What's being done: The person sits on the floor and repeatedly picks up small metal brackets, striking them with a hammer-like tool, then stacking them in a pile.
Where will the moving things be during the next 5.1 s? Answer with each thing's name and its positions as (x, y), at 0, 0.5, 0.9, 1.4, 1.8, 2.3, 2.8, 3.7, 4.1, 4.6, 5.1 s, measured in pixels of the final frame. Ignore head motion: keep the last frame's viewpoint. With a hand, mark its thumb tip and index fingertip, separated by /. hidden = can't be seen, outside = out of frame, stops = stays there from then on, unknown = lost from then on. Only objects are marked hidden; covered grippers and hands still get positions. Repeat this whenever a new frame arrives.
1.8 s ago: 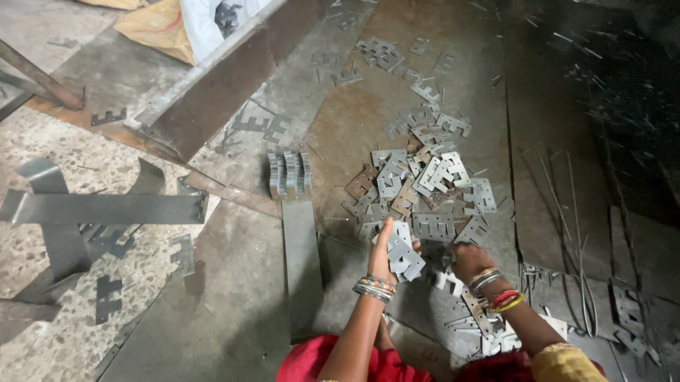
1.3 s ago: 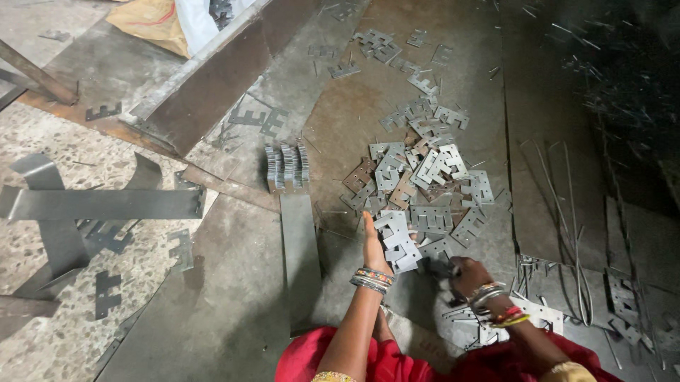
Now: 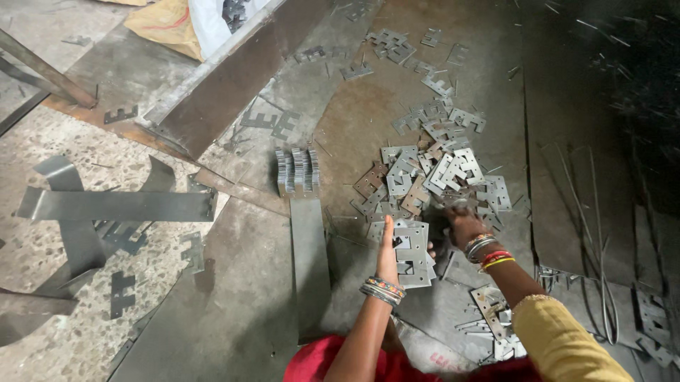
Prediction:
stack of E-shaped metal plates: (411, 254) (409, 247) (412, 251) (415, 254) (416, 252) (423, 255) (419, 249) (400, 240) (407, 246) stops
left hand: (385, 217)/(421, 230) (390, 216)/(409, 224) (399, 219)/(411, 226) (399, 220)/(419, 231) (405, 221)/(419, 230) (410, 225)/(428, 235) (405, 223)/(414, 224) (373, 215)/(396, 216) (392, 219)/(398, 220) stops
right hand: (448, 230)/(444, 207) (445, 234)/(444, 214) (451, 240)/(451, 231) (501, 240)/(476, 220) (509, 256)/(508, 245) (488, 236)/(491, 221) (480, 228)/(482, 217) (460, 261)/(465, 245) (466, 244)/(468, 234) (450, 261)/(459, 244) (467, 234)/(464, 227)

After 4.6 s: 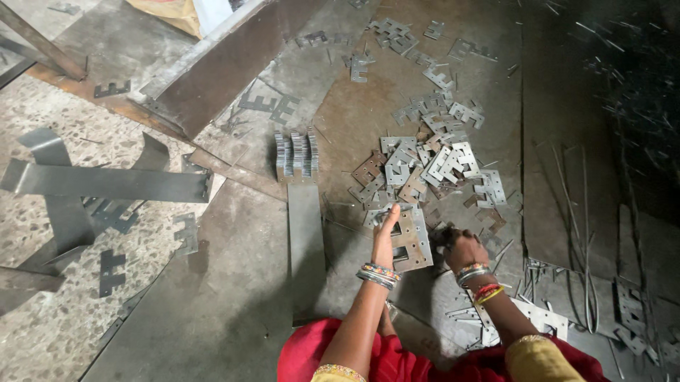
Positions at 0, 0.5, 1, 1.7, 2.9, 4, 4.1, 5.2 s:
stack of E-shaped metal plates: (410, 238) (408, 237) (413, 239) (407, 240) (405, 233) (403, 235) (404, 236) (394, 230)
rusty E-shaped metal plate: hidden hidden hidden hidden hidden (461, 228) (450, 218) hidden
left hand: (392, 208)/(401, 208) (393, 209)/(399, 211) (409, 218)/(414, 219) (385, 207)/(405, 214) (392, 210)/(386, 207) (381, 204)/(386, 204) (385, 205)/(391, 204) (349, 206)/(370, 200)
right hand: (444, 250)/(453, 234) (465, 223)/(462, 217) (435, 223)/(440, 206) (481, 231)/(478, 215) (490, 244)/(494, 236) (461, 216)/(460, 218) (466, 211)/(461, 205) (453, 254)/(433, 249)

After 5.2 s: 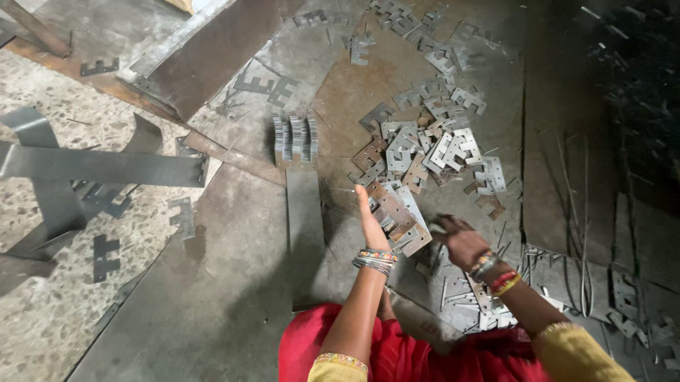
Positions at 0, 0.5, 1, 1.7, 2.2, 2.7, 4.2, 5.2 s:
stack of E-shaped metal plates: (399, 218) (403, 219) (406, 221) (413, 225) (406, 223) (406, 222) (337, 233) (320, 236)
left hand: (355, 193)/(375, 187) (363, 190)/(375, 187) (377, 188)/(393, 190) (390, 193)/(403, 191) (375, 192)/(390, 188) (375, 192)/(390, 188) (323, 254)/(328, 216) (294, 217)/(291, 206)
right hand: (456, 242)/(436, 238) (460, 254)/(445, 226) (482, 225)/(491, 224) (458, 265)/(449, 245) (459, 278)/(443, 255) (456, 281)/(440, 251) (346, 256)/(348, 215) (328, 250)/(329, 212)

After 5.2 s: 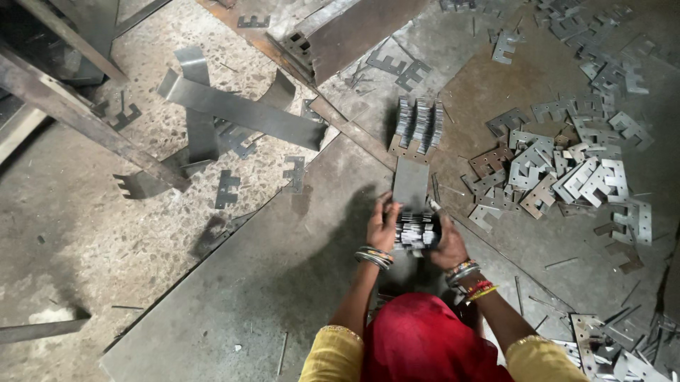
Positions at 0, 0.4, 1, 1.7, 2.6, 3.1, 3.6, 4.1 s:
stack of E-shaped metal plates: (414, 230) (405, 231) (412, 230) (413, 205) (415, 164) stops
left hand: (394, 204)/(390, 193) (369, 196)/(382, 185) (416, 237)/(405, 211) (407, 221)/(409, 192) (529, 202)/(511, 186) (518, 182)/(515, 182) (512, 179)/(509, 183) (531, 194)/(526, 196)
right hand: (417, 246)/(428, 209) (413, 250)/(432, 209) (422, 251)/(437, 216) (477, 263)/(487, 233) (549, 291)/(561, 273) (488, 173)/(505, 148) (499, 215)/(506, 181) (584, 268)/(591, 257)

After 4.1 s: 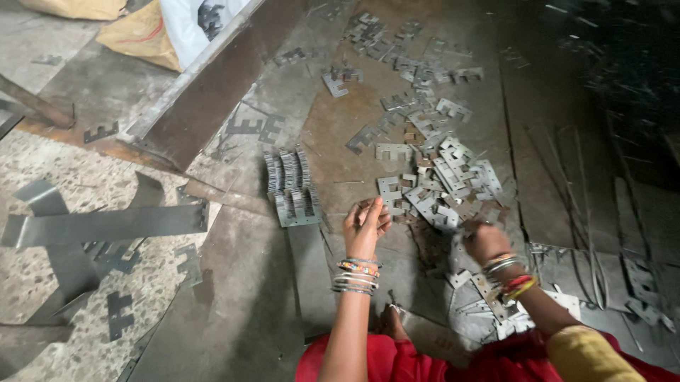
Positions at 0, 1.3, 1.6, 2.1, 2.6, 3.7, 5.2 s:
stack of E-shaped metal plates: hidden (395, 212) (402, 225) (395, 219) (393, 220) (391, 224) (376, 225)
left hand: (378, 202)/(378, 204) (389, 206)/(399, 203) (382, 199)/(408, 210) (395, 212)/(395, 209) (391, 207)/(394, 208) (375, 201)/(391, 205) (371, 208)/(369, 211)
right hand: (459, 236)/(461, 225) (437, 256)/(442, 245) (455, 233)/(453, 212) (464, 231)/(462, 212) (460, 232)/(453, 215) (427, 229)/(431, 222) (429, 218)/(424, 208)

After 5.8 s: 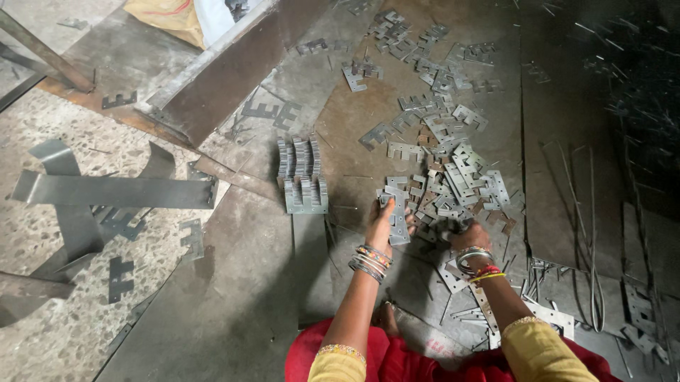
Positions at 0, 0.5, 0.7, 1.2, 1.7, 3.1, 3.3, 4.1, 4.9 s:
brown E-shaped metal plate: hidden hidden hidden hidden hidden hidden hidden (434, 234) (416, 214)
left hand: (392, 201)/(394, 200) (388, 192)/(405, 203) (387, 191)/(414, 205) (380, 190)/(405, 198) (408, 204)/(404, 200) (398, 195)/(397, 199) (397, 195)/(394, 198) (405, 207)/(400, 202) (388, 194)/(412, 203)
right hand: (447, 237)/(465, 227) (454, 218)/(462, 201) (461, 223)/(458, 209) (468, 224)/(465, 210) (436, 228)/(440, 203) (418, 246)/(429, 234) (447, 235)/(455, 229) (434, 248)/(446, 228) (457, 223)/(458, 219)

